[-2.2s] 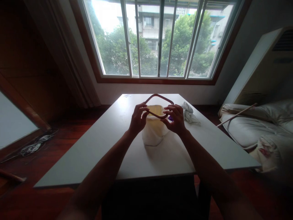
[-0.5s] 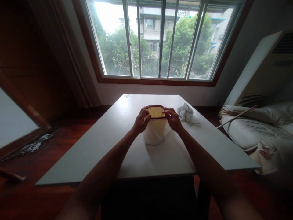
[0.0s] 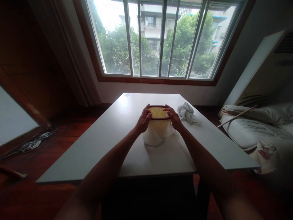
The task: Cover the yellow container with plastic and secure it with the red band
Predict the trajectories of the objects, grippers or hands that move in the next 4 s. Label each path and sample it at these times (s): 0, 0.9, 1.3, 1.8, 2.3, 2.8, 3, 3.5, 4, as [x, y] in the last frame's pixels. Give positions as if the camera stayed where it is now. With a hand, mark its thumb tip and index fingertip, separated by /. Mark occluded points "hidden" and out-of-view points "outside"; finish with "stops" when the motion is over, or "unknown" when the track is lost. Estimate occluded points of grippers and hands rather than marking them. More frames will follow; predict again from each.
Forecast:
red rectangular band: [158, 112] [159, 111] [160, 111] [167, 106] [190, 97] [202, 105] [200, 104] stops
yellow container: [158, 125] [159, 123] [159, 121] [164, 116] [187, 104] [197, 113] [196, 111] [198, 113] [198, 113]
white plastic liner bag: [156, 133] [156, 133] [158, 128] [161, 122] [177, 110] [187, 112] [186, 110] [189, 112] [189, 112]
left hand: [150, 113]/[151, 115] [156, 120]/[152, 109] [157, 135]/[157, 124] [157, 130]/[155, 122] [155, 131]/[155, 126] [156, 132]/[155, 126] [156, 132]/[155, 126] [154, 124]/[151, 117] [149, 125]/[145, 120]
right hand: [168, 111]/[163, 111] [160, 122]/[164, 111] [161, 122]/[166, 111] [167, 115]/[173, 110] [184, 104]/[192, 105] [195, 108]/[202, 108] [193, 108]/[200, 108] [172, 111]/[173, 106] [160, 124]/[164, 119]

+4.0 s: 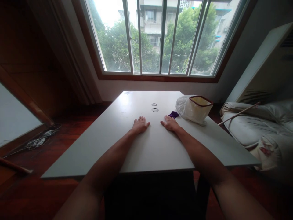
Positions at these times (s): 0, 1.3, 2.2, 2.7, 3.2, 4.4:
red rectangular band: [201, 101] [201, 101] [159, 105] [159, 106] [164, 106] [179, 108]
yellow container: [199, 111] [197, 108] [159, 115] [157, 115] [159, 115] hidden
white plastic liner bag: [189, 109] [187, 108] [157, 121] [156, 121] [158, 120] hidden
left hand: [150, 123]/[146, 118] [152, 124]/[147, 119] [156, 123]/[146, 103] [156, 125]/[147, 104] [155, 126]/[149, 107] unknown
right hand: [161, 122]/[165, 117] [197, 106]/[199, 103] [168, 111]/[169, 112] [166, 113]/[165, 115] [170, 110]/[170, 115] [176, 110]/[177, 114]

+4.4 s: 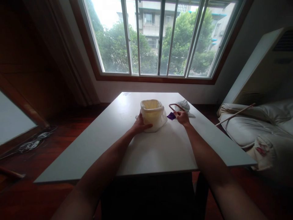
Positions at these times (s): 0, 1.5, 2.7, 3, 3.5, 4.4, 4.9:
red rectangular band: [177, 109] [112, 118] [114, 119] stops
white plastic liner bag: hidden [149, 119] [149, 108] [153, 108] [153, 108] [156, 117] [156, 116]
right hand: [174, 111]/[175, 115] [170, 119]/[170, 116] [168, 110]/[167, 107] [163, 112]/[165, 102] [160, 116]/[158, 111] [158, 120]/[160, 121] [160, 116]/[159, 120]

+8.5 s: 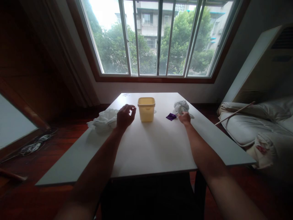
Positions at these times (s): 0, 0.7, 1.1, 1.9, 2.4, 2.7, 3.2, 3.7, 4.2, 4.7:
knotted white plastic bag with contents: [182, 108] [167, 119] [168, 119] [163, 122] [165, 118] [163, 121] [159, 130] [153, 127] [158, 120] [159, 125]
left hand: [135, 109]/[135, 109] [156, 128]/[154, 118] [154, 128]/[152, 130] [152, 129]/[149, 132] [154, 123]/[151, 122] [154, 123]/[154, 123] [156, 126]/[156, 125] [151, 123]/[153, 121] [144, 116]/[145, 116] [152, 123]/[153, 121]
right hand: [178, 111]/[180, 110] [154, 125]/[152, 125] [157, 122]/[156, 122] [165, 118]/[165, 113] [172, 110]/[172, 109] [169, 110]/[170, 110] [156, 119]/[157, 119] [160, 125]/[154, 121] [170, 112]/[169, 112] [162, 114]/[161, 114]

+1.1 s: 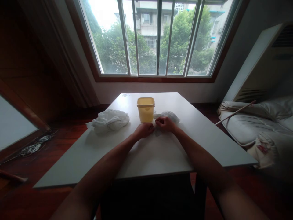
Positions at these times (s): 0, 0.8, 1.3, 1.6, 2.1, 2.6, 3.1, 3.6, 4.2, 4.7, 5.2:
knotted white plastic bag with contents: [168, 119] [162, 123] [164, 118] [162, 121] [158, 131] [152, 128] [157, 121] [159, 125] [159, 121] [158, 130] [160, 129]
left hand: [153, 129]/[152, 131] [152, 129]/[148, 133] [153, 123]/[150, 122] [153, 123]/[153, 124] [155, 127]/[156, 125] [150, 123]/[152, 121] [143, 117]/[145, 116] [152, 123]/[153, 121] [144, 116]/[143, 117] [153, 125]/[155, 124] [153, 121]/[152, 123]
right hand: [157, 122]/[156, 123] [165, 118]/[164, 114] [172, 110]/[171, 109] [168, 111]/[169, 110] [156, 120]/[157, 119] [160, 125]/[153, 122] [170, 112]/[168, 112] [161, 115]/[160, 114] [168, 116]/[167, 116] [157, 126]/[155, 122] [157, 128]/[156, 124]

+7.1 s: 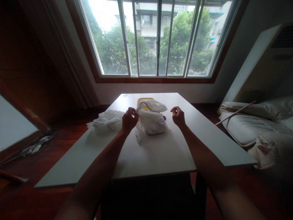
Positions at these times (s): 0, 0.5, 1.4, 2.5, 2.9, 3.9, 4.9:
knotted white plastic bag with contents: [152, 120] [156, 124] [159, 123] [163, 123] [156, 127] [159, 122] [159, 110]
left hand: [136, 114]/[136, 112] [145, 118]/[146, 114] [154, 128]/[154, 122] [150, 126]/[151, 126] [147, 124]/[149, 122] [139, 116]/[142, 105] [152, 123]/[156, 124]
right hand: [173, 109]/[171, 111] [158, 124]/[158, 123] [162, 115]/[163, 115] [179, 105]/[175, 110] [155, 127]/[155, 115] [160, 119]/[162, 121] [167, 111]/[167, 109]

